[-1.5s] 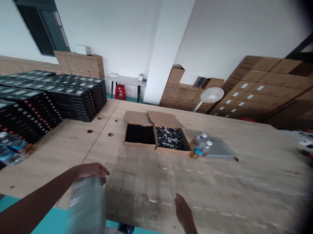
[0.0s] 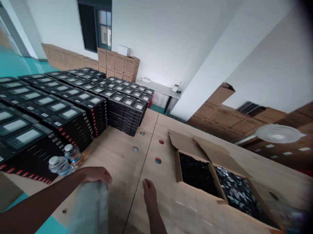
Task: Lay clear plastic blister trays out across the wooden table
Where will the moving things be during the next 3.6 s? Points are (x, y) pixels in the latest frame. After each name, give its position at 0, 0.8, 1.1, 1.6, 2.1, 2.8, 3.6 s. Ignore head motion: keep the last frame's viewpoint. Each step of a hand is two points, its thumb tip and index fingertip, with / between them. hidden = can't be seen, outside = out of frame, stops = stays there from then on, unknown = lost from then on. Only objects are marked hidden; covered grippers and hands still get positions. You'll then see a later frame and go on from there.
stack of clear plastic blister trays: (91, 207) (92, 208) (89, 205) (86, 200) (94, 202) (94, 208) (95, 208)
clear plastic blister tray: hidden (144, 194) (146, 184) (142, 175) (138, 174) (133, 176) hidden
left hand: (111, 180)/(111, 183) (110, 179)/(112, 181) (107, 178)/(109, 180) (102, 175)/(104, 178) (111, 177)/(111, 180) (113, 180)/(114, 180) (116, 177)/(110, 184)
right hand: (140, 178)/(141, 181) (151, 182)/(150, 187) (146, 179)/(149, 175) (140, 176)/(135, 170) (146, 176)/(151, 171) (110, 195)/(113, 200) (125, 187)/(123, 188)

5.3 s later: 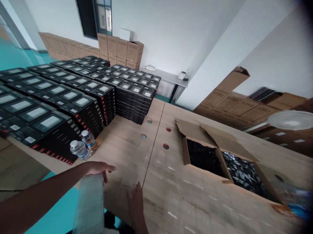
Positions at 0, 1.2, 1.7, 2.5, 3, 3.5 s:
stack of clear plastic blister trays: (91, 202) (71, 214) (79, 202) (85, 208) (88, 204) (92, 203)
left hand: (116, 167)/(111, 175) (99, 185)/(92, 186) (102, 175)/(97, 181) (106, 178)/(109, 176) (110, 174)/(109, 177) (112, 178)/(116, 175)

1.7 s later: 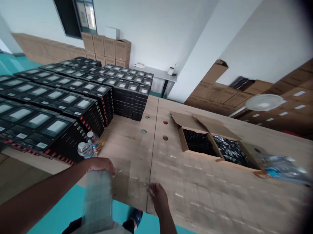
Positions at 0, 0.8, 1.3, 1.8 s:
stack of clear plastic blister trays: (98, 198) (105, 202) (106, 198) (111, 197)
left hand: (115, 171)/(110, 177) (120, 172)/(121, 172) (122, 169)/(120, 172) (126, 171)/(127, 169)
right hand: (158, 181)/(156, 187) (155, 177)/(152, 180) (153, 182)/(153, 183) (125, 186)/(126, 190)

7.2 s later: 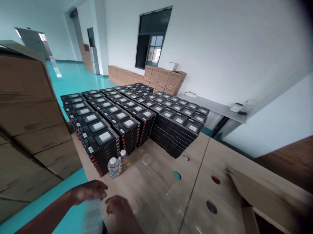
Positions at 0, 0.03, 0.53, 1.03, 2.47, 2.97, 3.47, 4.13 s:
stack of clear plastic blister trays: (93, 216) (93, 217) (89, 217) (83, 219) (70, 209) (76, 206) stops
clear plastic blister tray: hidden hidden (133, 212) (158, 198) hidden hidden hidden hidden
clear plastic blister tray: hidden hidden hidden hidden (105, 194) (111, 188) hidden hidden
left hand: (103, 195)/(108, 189) (105, 195)/(109, 189) (100, 194)/(106, 189) (89, 202)/(101, 189) (84, 187)/(89, 181) (91, 191)/(99, 179) (91, 189)/(102, 177) (91, 186)/(102, 175)
right hand: (114, 198)/(113, 203) (106, 204)/(104, 208) (142, 197)/(139, 203) (168, 180)/(169, 183) (116, 195)/(111, 199) (84, 199)/(84, 202) (96, 199)/(94, 208) (101, 202)/(98, 210)

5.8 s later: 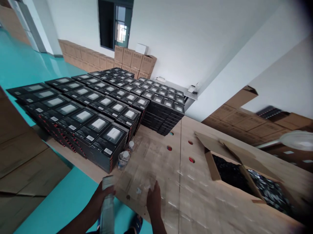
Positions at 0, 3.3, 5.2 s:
stack of clear plastic blister trays: (108, 205) hidden outside

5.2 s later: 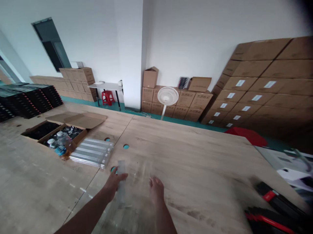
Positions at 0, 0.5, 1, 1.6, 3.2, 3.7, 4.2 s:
stack of clear plastic blister trays: (121, 184) (128, 186) (135, 198) (135, 196) (144, 206) (154, 222) hidden
clear plastic blister tray: (139, 181) (145, 185) (147, 186) hidden hidden hidden hidden
clear plastic blister tray: hidden hidden hidden (154, 193) (162, 190) stops
clear plastic blister tray: hidden hidden hidden hidden hidden (159, 224) (206, 211)
left hand: (127, 174)/(124, 170) (134, 177)/(131, 173) (144, 184)/(141, 180) (143, 183)/(140, 180) (148, 183)/(144, 179) (156, 190)/(147, 179) (143, 187)/(136, 184)
right hand: (153, 174)/(153, 178) (158, 178)/(155, 181) (138, 190)/(137, 190) (164, 187)/(167, 187) unknown

